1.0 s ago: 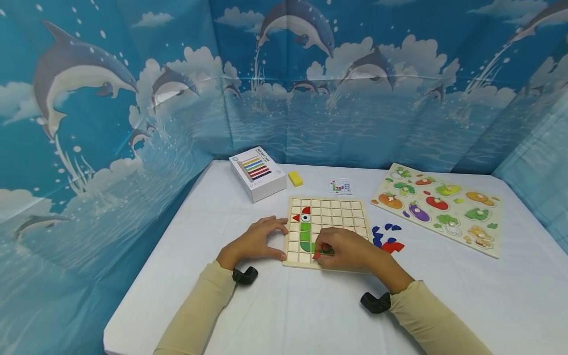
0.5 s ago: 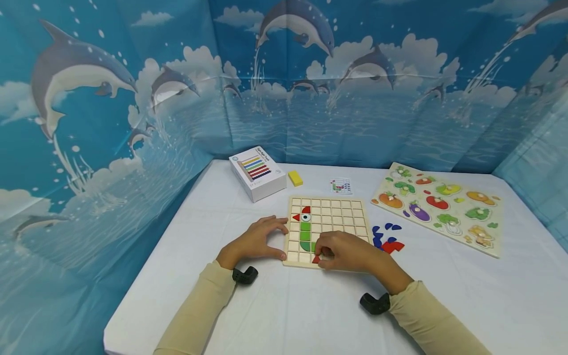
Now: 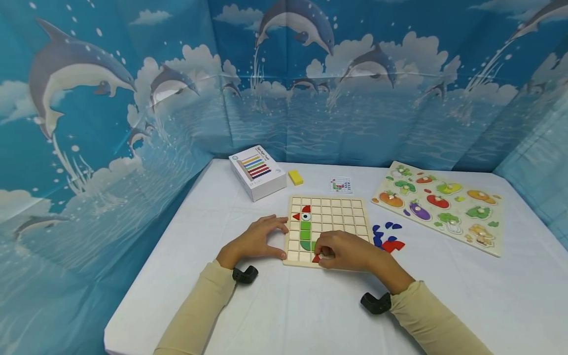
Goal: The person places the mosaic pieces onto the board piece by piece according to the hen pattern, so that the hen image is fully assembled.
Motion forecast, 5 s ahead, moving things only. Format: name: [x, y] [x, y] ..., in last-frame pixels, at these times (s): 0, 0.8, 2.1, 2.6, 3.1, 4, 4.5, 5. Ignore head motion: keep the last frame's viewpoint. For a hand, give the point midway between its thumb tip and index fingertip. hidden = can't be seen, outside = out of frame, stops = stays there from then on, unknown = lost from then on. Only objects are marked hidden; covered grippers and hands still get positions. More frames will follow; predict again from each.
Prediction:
red quarter-circle mosaic piece: [399, 246] hidden [401, 243] [402, 243] [402, 242] [384, 226] [340, 224] [318, 234]
right hand: [326, 261] [366, 242] [408, 247] [412, 248] [413, 249] [395, 232] [352, 228] [330, 236]

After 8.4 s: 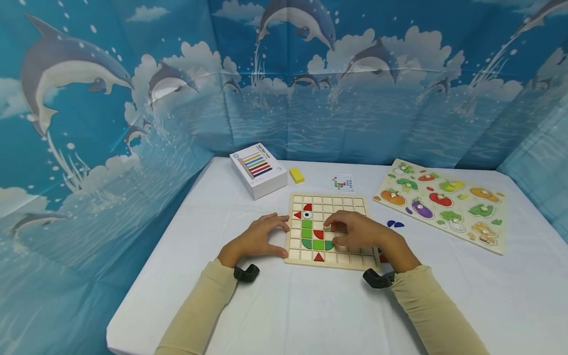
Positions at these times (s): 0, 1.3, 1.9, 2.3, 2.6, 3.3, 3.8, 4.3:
red square mosaic piece: hidden [392, 246] [391, 246] [392, 245] [392, 239] [358, 224] [333, 231] [330, 236]
right hand: [337, 234] [401, 250] [402, 250] [403, 249] [403, 244] [371, 227] [344, 234] [341, 238]

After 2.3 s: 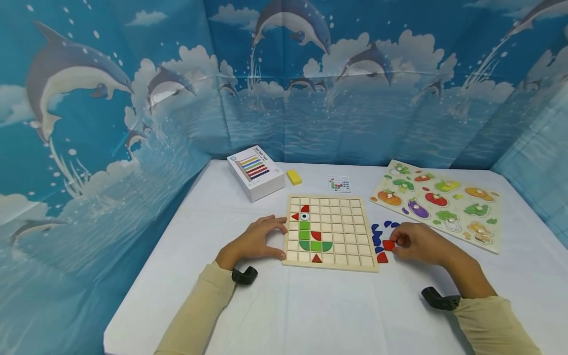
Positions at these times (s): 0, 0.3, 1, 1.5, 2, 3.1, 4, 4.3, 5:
red square mosaic piece: [389, 245] [388, 239] [355, 224] [330, 231] [327, 236] stops
right hand: [400, 249] [400, 244] [368, 227] [342, 234] [339, 239] [339, 237] [359, 234] [385, 254] [393, 255]

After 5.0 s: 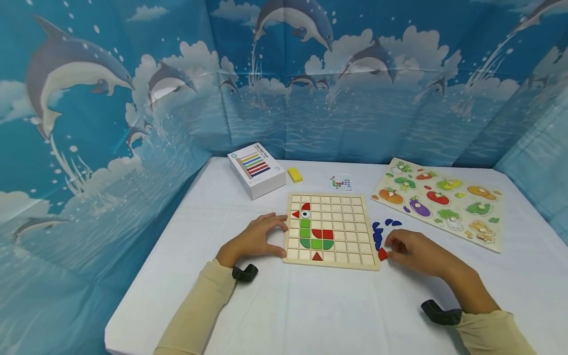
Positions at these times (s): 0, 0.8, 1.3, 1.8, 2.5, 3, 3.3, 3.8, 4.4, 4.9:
red quarter-circle mosaic piece: [382, 254] [387, 245] [387, 245] [388, 247] [388, 248] [379, 244] [362, 234] [340, 232] stops
right hand: [393, 253] [397, 247] [393, 249] [394, 251] [395, 253] [386, 248] [368, 238] [347, 235] stops

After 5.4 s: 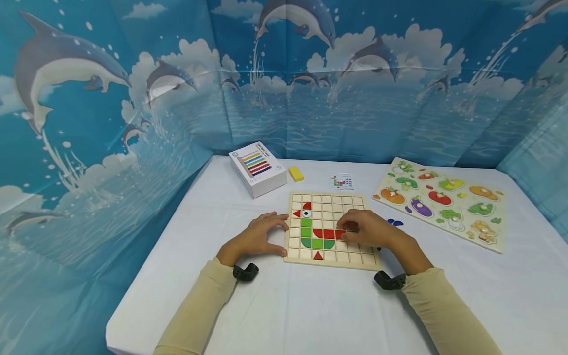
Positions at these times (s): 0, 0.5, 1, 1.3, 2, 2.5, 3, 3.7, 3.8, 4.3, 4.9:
blue semicircle mosaic piece: [399, 223] [399, 223] [399, 223] [398, 225] [399, 223] [397, 225] [395, 226] [395, 228] [393, 226] [375, 223] [340, 225]
right hand: [348, 232] [394, 224] [407, 225] [408, 225] [407, 226] [406, 226] [404, 229] [403, 231] [402, 230] [383, 226] [348, 227]

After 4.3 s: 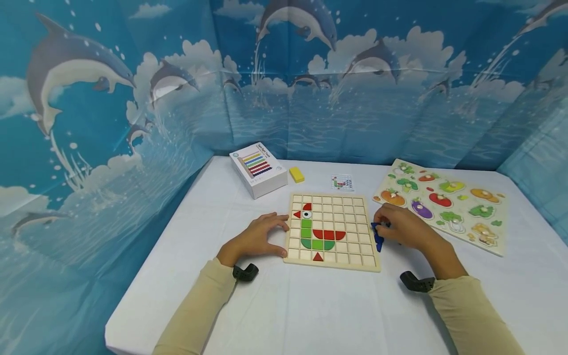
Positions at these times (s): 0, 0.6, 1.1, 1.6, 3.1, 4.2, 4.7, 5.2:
blue semicircle mosaic piece: [375, 225] [340, 226] stops
blue semicircle mosaic piece: [388, 224] hidden hidden hidden [391, 221] [390, 224] [371, 218] [353, 217]
right hand: [383, 228] [349, 228] [348, 227] [352, 223] [399, 223] [397, 227] [380, 222] [362, 219]

